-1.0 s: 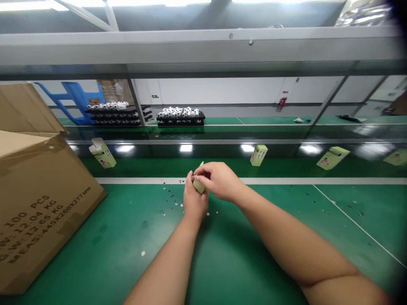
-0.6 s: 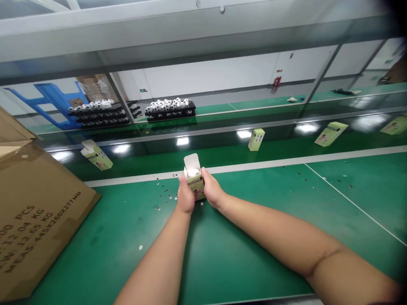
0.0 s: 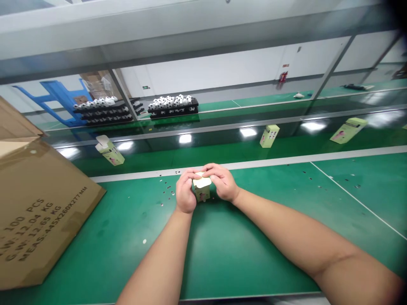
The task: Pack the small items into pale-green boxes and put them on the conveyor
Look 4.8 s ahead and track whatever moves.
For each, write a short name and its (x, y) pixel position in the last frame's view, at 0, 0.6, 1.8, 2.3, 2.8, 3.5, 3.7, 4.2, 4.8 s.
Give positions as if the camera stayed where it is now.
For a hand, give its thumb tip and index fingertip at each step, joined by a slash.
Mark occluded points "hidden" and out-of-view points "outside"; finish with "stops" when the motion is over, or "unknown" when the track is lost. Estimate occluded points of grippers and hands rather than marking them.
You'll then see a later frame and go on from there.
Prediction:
pale-green box: (202, 188) (201, 188) (243, 139) (270, 134) stops
pale-green box: (110, 150) (110, 150) (110, 150) (110, 150) (120, 150) (223, 187) (237, 192) (255, 249) (234, 263)
left hand: (194, 178)/(200, 180) (195, 175)/(199, 174) (199, 172)/(198, 169) (185, 171)/(192, 168) unknown
right hand: (209, 178)/(202, 178) (202, 178)/(197, 177) (244, 136)/(243, 128) (167, 147)/(172, 135) (151, 150)/(155, 142) (216, 171)/(207, 173) (210, 178)/(209, 172) (217, 182)/(211, 178) (215, 179)/(210, 179)

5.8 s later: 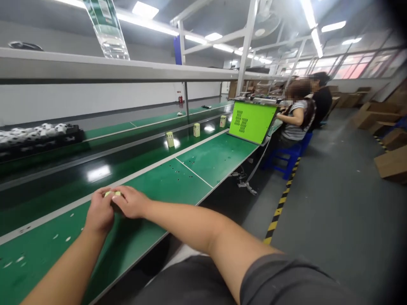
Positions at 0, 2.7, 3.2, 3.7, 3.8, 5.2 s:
pale-green box: (114, 198) (169, 130) stops
pale-green box: outside outside outside (7, 201) (42, 187) (71, 173)

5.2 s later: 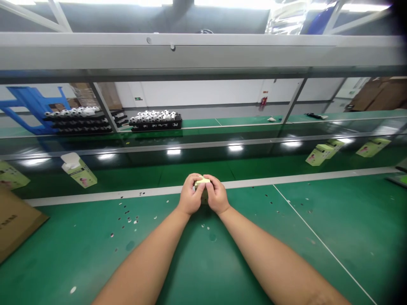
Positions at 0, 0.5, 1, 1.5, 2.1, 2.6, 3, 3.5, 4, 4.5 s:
pale-green box: (203, 188) (206, 186) (210, 188) (223, 163) (306, 153) stops
pale-green box: (79, 170) (79, 170) (79, 170) (79, 170) (79, 170) (79, 170) (79, 170) (79, 170) (159, 164) (243, 189)
left hand: (203, 183)/(202, 181) (198, 178)/(202, 179) (198, 180)/(202, 180) (195, 189)/(189, 180) (201, 191)/(205, 203) (206, 193)/(211, 208) (206, 193)/(212, 207) (194, 185)/(197, 194) (152, 158)/(155, 161) (206, 183)/(217, 182)
right hand: (207, 182)/(203, 178) (206, 181)/(203, 178) (207, 181)/(202, 179) (221, 166)/(224, 152) (210, 187)/(200, 186) (204, 194)/(194, 195) (204, 193)/(194, 195) (203, 196)/(195, 190) (198, 199)/(193, 192) (224, 182)/(211, 182)

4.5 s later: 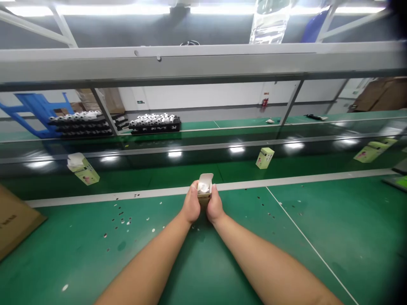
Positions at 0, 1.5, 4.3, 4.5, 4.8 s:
pale-green box: (204, 191) (190, 199) (252, 164) stops
pale-green box: (83, 169) (83, 169) (83, 169) (165, 166) (204, 192)
left hand: (195, 185)/(207, 184) (193, 188)/(198, 187) (146, 158)/(140, 158) (161, 157)/(163, 160) (194, 182)/(197, 181)
right hand: (214, 185)/(202, 184) (201, 191)/(199, 188) (188, 209)/(185, 210) (191, 204)/(188, 202) (210, 192)/(204, 184)

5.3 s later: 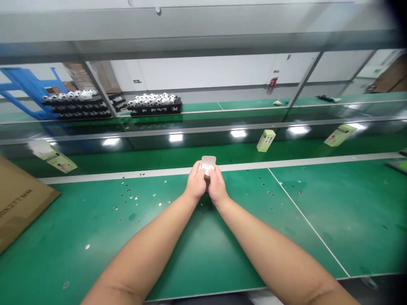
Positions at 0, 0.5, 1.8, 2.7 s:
pale-green box: (207, 169) (207, 178) stops
right hand: (211, 170)/(206, 166) (212, 172)/(209, 170) (210, 175)/(209, 173) (209, 178)/(208, 174)

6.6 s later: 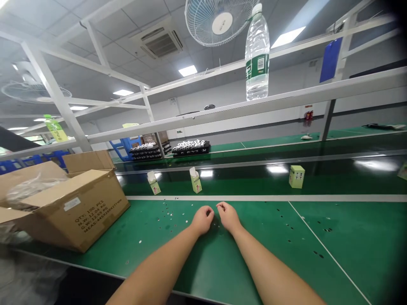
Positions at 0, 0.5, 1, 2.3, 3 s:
pale-green box: (195, 180) (195, 180) (199, 174) (205, 177) (205, 182)
left hand: (213, 211)/(213, 215) (209, 210)/(209, 209) (207, 183)/(199, 178) (219, 195)/(224, 198) (221, 196)/(224, 196)
right hand: (219, 206)/(217, 207) (216, 206)/(214, 208) (217, 205)/(215, 207) (232, 198)/(227, 198) (228, 197)/(227, 197)

